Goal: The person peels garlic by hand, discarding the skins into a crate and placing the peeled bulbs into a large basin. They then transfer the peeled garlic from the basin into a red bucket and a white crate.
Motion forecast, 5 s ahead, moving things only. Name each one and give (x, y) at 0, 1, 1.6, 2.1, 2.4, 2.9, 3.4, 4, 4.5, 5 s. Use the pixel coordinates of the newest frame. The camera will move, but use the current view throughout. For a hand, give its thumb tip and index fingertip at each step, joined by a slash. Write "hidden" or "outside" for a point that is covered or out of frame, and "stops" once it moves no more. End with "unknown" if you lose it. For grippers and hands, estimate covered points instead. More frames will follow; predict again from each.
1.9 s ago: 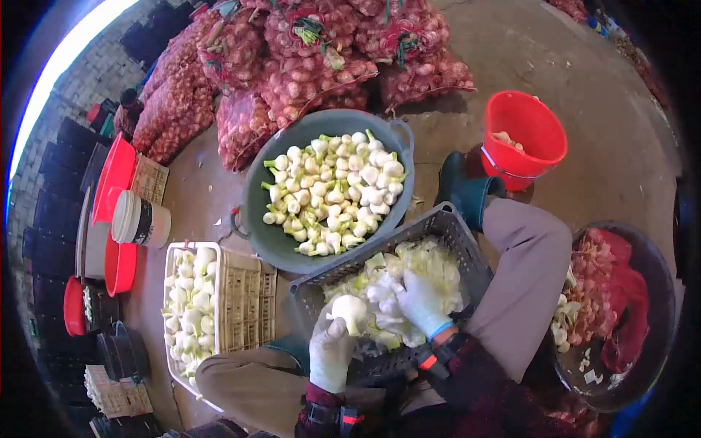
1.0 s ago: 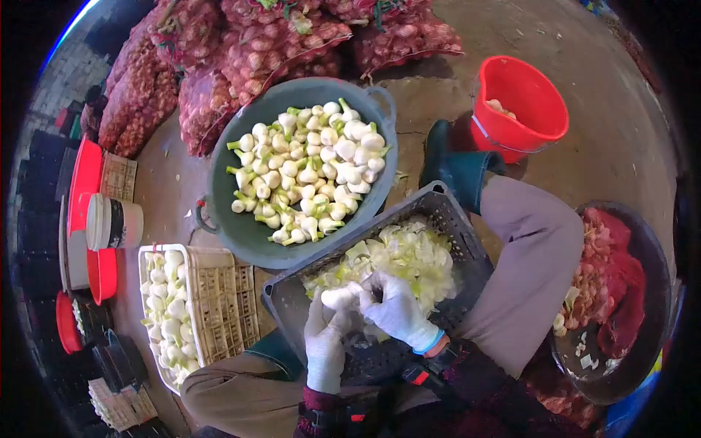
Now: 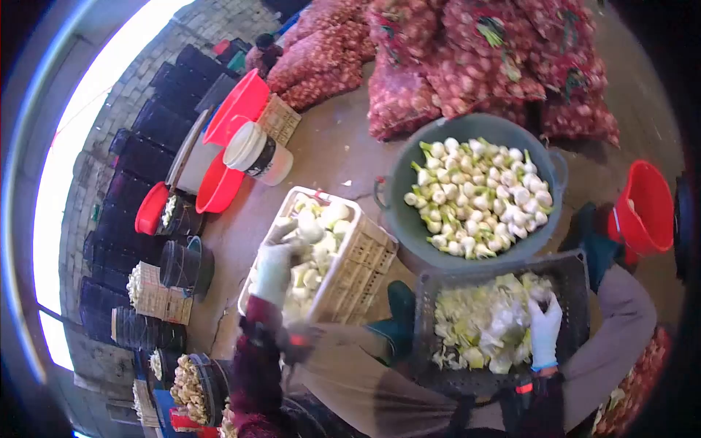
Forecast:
white garlic bulb: hidden hidden (393, 137) (455, 310) (449, 324) (465, 324) (494, 304) (503, 319) (481, 306) (486, 307)
small dark peeling knife: hidden hidden hidden hidden hidden hidden hidden (532, 307) (522, 307) (511, 307)
left hand: (303, 245)/(299, 224) (466, 174)/(468, 156) (400, 144)/(396, 131) (446, 301)/(456, 297) (438, 318)/(451, 316) (456, 312)/(468, 315) (478, 318)/(473, 308) (487, 331)/(488, 316) (472, 323)/(475, 304) (485, 317)/(486, 310)
right hand: (532, 303)/(536, 297) (536, 277)/(535, 279) (519, 297)/(513, 297) (476, 332)/(483, 297) (464, 342)/(468, 317) (493, 322)/(492, 317) (497, 313)/(502, 311) (521, 304)/(517, 302) (509, 319)/(516, 310) (508, 304)/(512, 305)

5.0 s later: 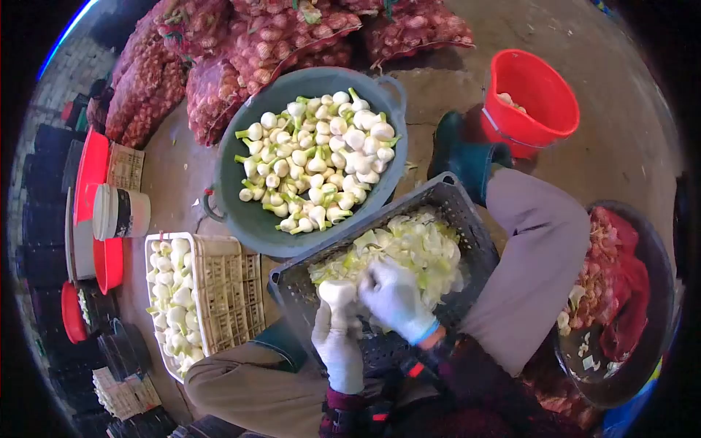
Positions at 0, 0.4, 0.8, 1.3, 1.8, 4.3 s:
white garlic bulb: (337, 292) (331, 296) (349, 290) (135, 380) hidden hidden
left hand: (338, 306)/(341, 294) (324, 313)/(338, 300) (341, 306)/(356, 300) (143, 393)/(136, 384) (133, 343)/(133, 339) unknown
right hand: (365, 278)/(371, 276) (381, 284)/(392, 280) (381, 265)/(388, 263) (399, 260)/(405, 247) (364, 282)/(372, 278) unknown

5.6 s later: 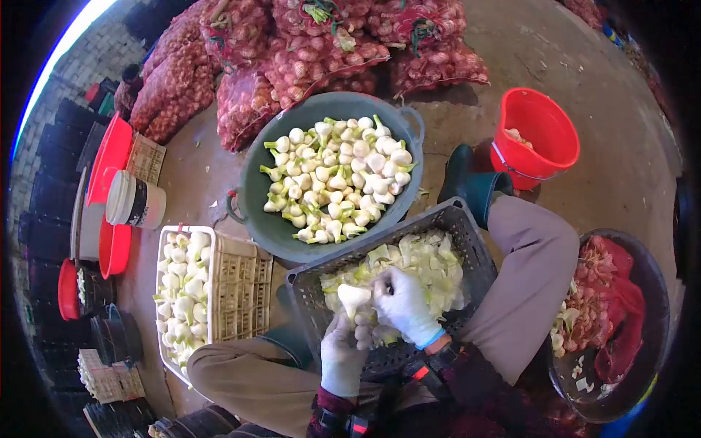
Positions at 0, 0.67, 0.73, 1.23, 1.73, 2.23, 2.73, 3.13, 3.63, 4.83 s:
white garlic bulb: hidden hidden hidden hidden (403, 154) (341, 303) (350, 316) (372, 315) (334, 313) (340, 310)
small dark peeling knife: (389, 288) hidden hidden hidden hidden hidden hidden hidden hidden (447, 245)
left hand: (341, 315)/(355, 300) (187, 385)/(185, 379) (192, 387)/(191, 383) (209, 204)/(213, 190) (400, 155)/(403, 146) (324, 292)/(341, 291) (335, 313)/(349, 307) (364, 311)/(373, 307) (317, 321)/(326, 300) (329, 320)/(342, 304)
right hand: (376, 287)/(379, 285) (410, 264)/(411, 259) (403, 267)/(408, 264) (390, 270)/(388, 272) (411, 253)/(409, 256) (363, 319)/(360, 288) (368, 321)/(368, 313) (371, 301)/(370, 306) (396, 296)/(403, 286) (424, 256)/(421, 254)

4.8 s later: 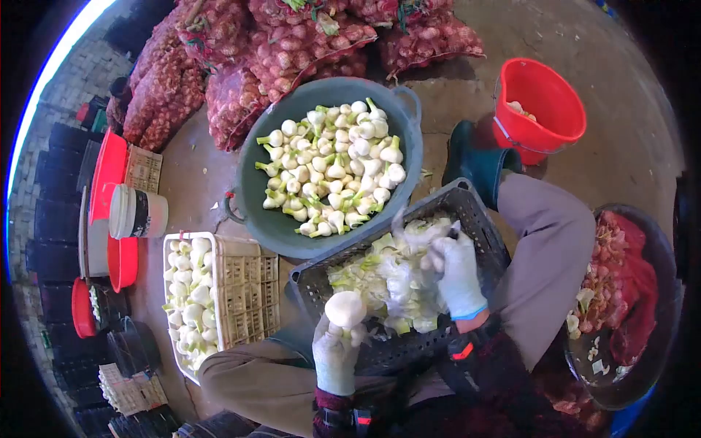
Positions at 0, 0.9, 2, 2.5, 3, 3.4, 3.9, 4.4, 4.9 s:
white garlic bulb: hidden hidden (357, 184) (345, 312) (376, 300) (366, 308) (351, 311) (352, 302) (359, 301)
small dark peeling knife: (453, 232) hidden hidden hidden (402, 297) (390, 296) (376, 314) (383, 303) (390, 293)
left hand: (334, 322)/(347, 302) (207, 384)/(206, 381) (356, 186)/(354, 173) (353, 317)/(331, 300) (373, 308)/(363, 288) (367, 304)/(362, 292) (351, 315)/(338, 300) (334, 308)/(339, 288) (361, 307)/(349, 290)
right hand: (429, 246)/(426, 244) (405, 256)/(406, 254) (410, 247)/(398, 237) (362, 326)/(356, 299) (386, 300)/(388, 295) (375, 298)/(382, 299) (360, 317)/(375, 310) (392, 289)/(403, 278) (372, 294)/(379, 288)

